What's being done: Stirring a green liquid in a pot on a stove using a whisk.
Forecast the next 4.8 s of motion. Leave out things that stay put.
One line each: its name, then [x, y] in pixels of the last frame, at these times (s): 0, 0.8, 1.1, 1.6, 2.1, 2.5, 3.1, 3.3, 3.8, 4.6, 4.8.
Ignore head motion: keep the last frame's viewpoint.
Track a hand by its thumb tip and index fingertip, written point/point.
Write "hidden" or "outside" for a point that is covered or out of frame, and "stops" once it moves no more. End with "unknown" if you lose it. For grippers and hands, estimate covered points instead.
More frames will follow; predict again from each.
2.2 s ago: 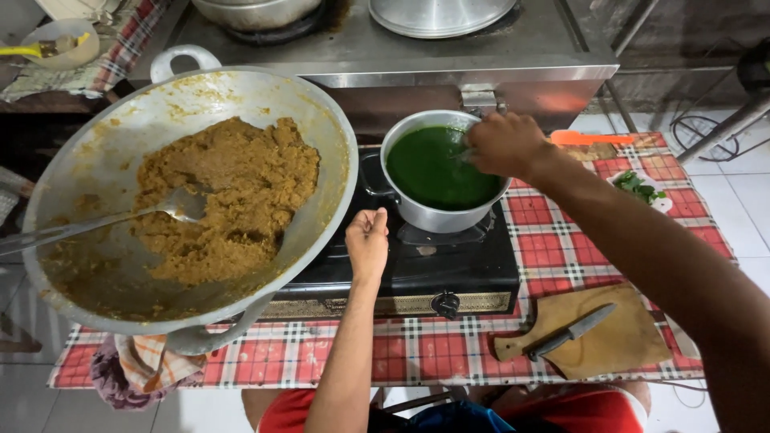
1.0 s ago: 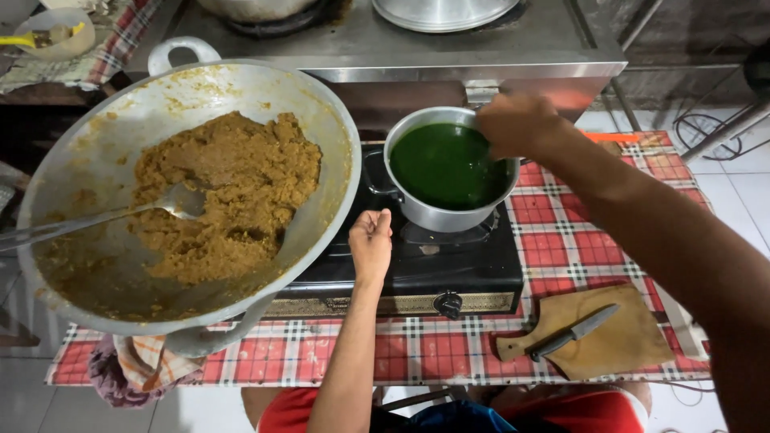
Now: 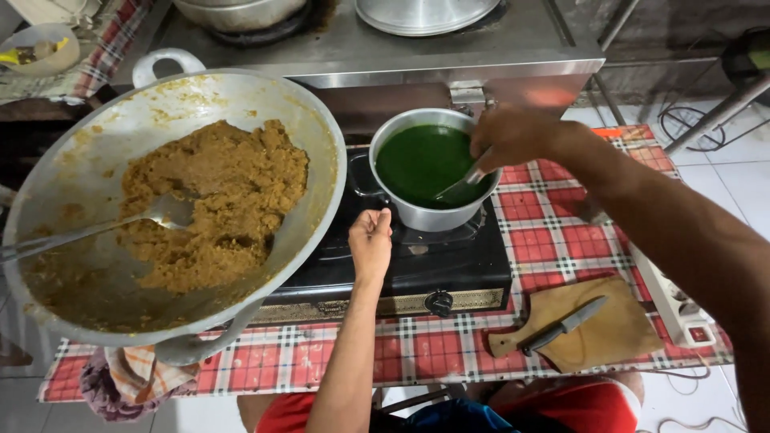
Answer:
metal wire whisk: [467, 180] [422, 147] [432, 178] [472, 164] [431, 182] [441, 170] [399, 155] [402, 173] [443, 156] [432, 185] [444, 168]
left hand: [386, 212]/[390, 222] [379, 216]/[383, 226] [416, 205]/[410, 204] [470, 189]/[463, 176] [428, 172]/[439, 157] [429, 162]/[425, 151] [385, 161]/[375, 153] [390, 176]/[378, 168] [434, 157]/[422, 151] [429, 191]/[412, 183] [441, 177]/[424, 169]
right hand: [483, 174]/[478, 170] [428, 165]/[421, 163] [437, 186]/[439, 179] [454, 176]/[468, 158] [489, 244]/[491, 229] [527, 165]/[527, 162] [510, 134]/[508, 125] stops

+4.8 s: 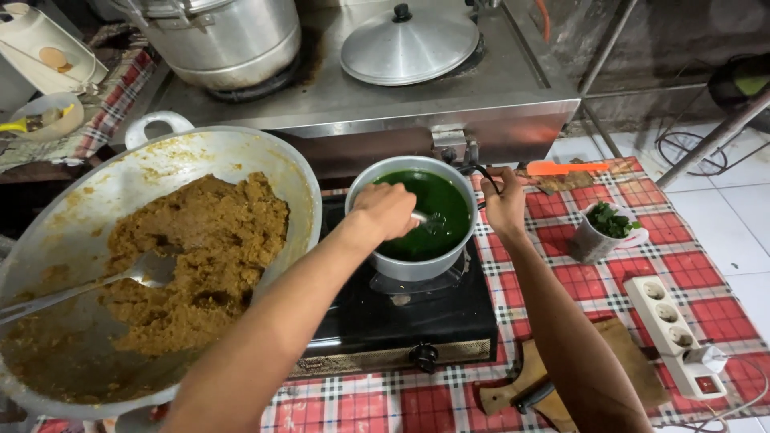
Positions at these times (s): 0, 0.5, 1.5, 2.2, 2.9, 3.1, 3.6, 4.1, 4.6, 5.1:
metal wire whisk: [419, 216] [379, 202] [408, 199] [374, 219] [418, 200] [394, 195] [372, 235] [421, 220] [387, 203] [405, 236]
left hand: [416, 225]/[400, 217] [374, 210]/[363, 203] [404, 203]/[392, 196] [362, 228]/[347, 215] [413, 208]/[402, 197] [388, 197]/[380, 190] [359, 235]/[356, 227] [414, 226]/[406, 216] [376, 203]/[371, 200] [400, 243]/[390, 232]

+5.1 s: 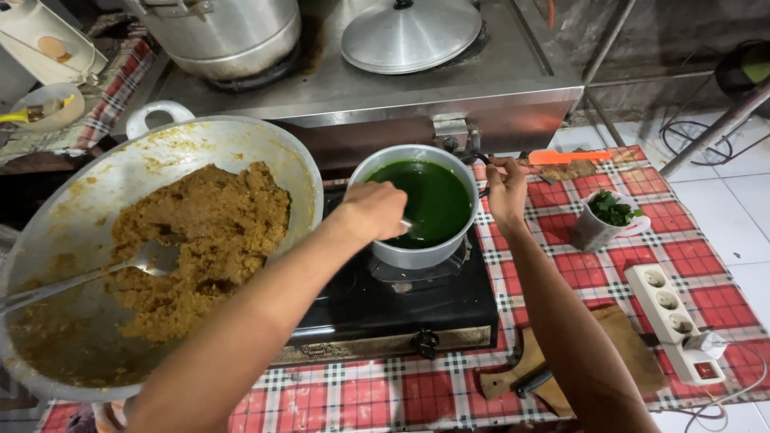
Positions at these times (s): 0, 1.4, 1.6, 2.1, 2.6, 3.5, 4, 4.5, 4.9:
metal wire whisk: [405, 225] [426, 200] [410, 183] [380, 230] [427, 202] [416, 222] [392, 191] [403, 226] [421, 195]
left hand: [401, 232]/[391, 221] [416, 203]/[411, 197] [397, 187]/[392, 185] [363, 227]/[360, 224] [416, 207]/[408, 199] [416, 226]/[399, 215] [386, 194]/[372, 190] [397, 229]/[386, 221] [419, 201]/[402, 192]

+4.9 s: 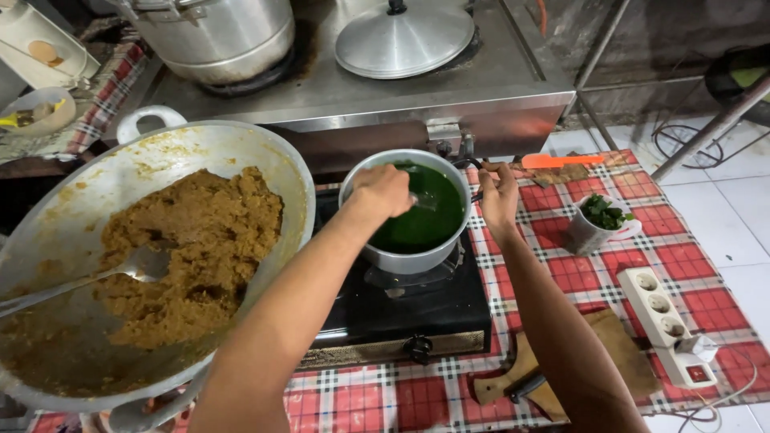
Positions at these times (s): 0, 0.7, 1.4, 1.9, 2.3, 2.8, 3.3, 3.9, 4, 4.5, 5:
metal wire whisk: [413, 198] [381, 233] [390, 189] [375, 224] [407, 222] [390, 188] [376, 221] [410, 198] [404, 190] [374, 211] [405, 216]
left hand: [411, 204]/[395, 195] [366, 221]/[359, 214] [383, 193]/[371, 191] [360, 226]/[353, 221] [404, 225]/[390, 217] [387, 193]/[371, 192] [369, 222]/[355, 214] [404, 202]/[390, 197] [396, 193]/[385, 191] [355, 203]/[352, 203] [394, 212]/[386, 212]

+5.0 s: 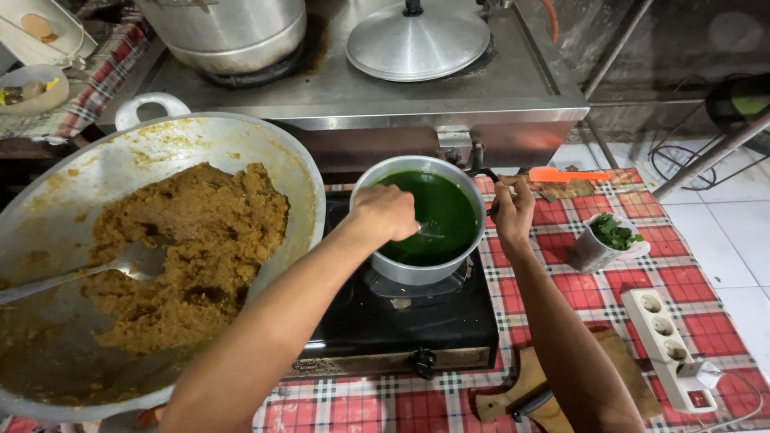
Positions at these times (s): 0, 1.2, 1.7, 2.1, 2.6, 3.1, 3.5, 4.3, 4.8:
metal wire whisk: [419, 227] [425, 220] [383, 197] [395, 240] [433, 216] [405, 203] [408, 234] [405, 226] [430, 220]
left hand: [408, 223]/[399, 222] [415, 221]/[405, 219] [373, 200]/[360, 197] [375, 223]/[364, 223] [405, 210]/[404, 212] [377, 199]/[374, 194] [398, 226]/[385, 223] [379, 218]/[378, 220] [418, 219]/[413, 223]

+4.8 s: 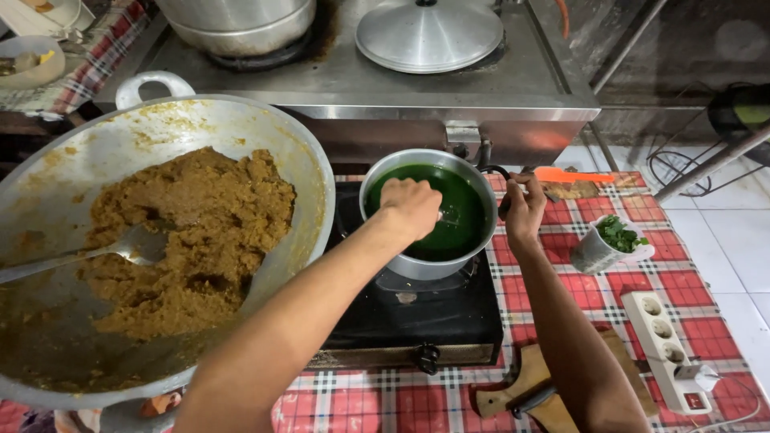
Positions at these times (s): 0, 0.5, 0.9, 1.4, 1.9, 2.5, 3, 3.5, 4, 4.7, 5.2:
metal wire whisk: [439, 215] [403, 195] [426, 225] [430, 190] [392, 193] [435, 214] [392, 191] [429, 234] [408, 191] [429, 234] [408, 192]
left hand: [427, 214]/[422, 217] [379, 199]/[380, 209] [423, 225]/[405, 212] [429, 194]/[410, 187] [377, 199]/[371, 196] [432, 218]/[417, 210] [382, 191]/[373, 187] [421, 231]/[412, 228] [398, 186]/[387, 189] [421, 229]/[414, 225] [398, 194]/[388, 192]

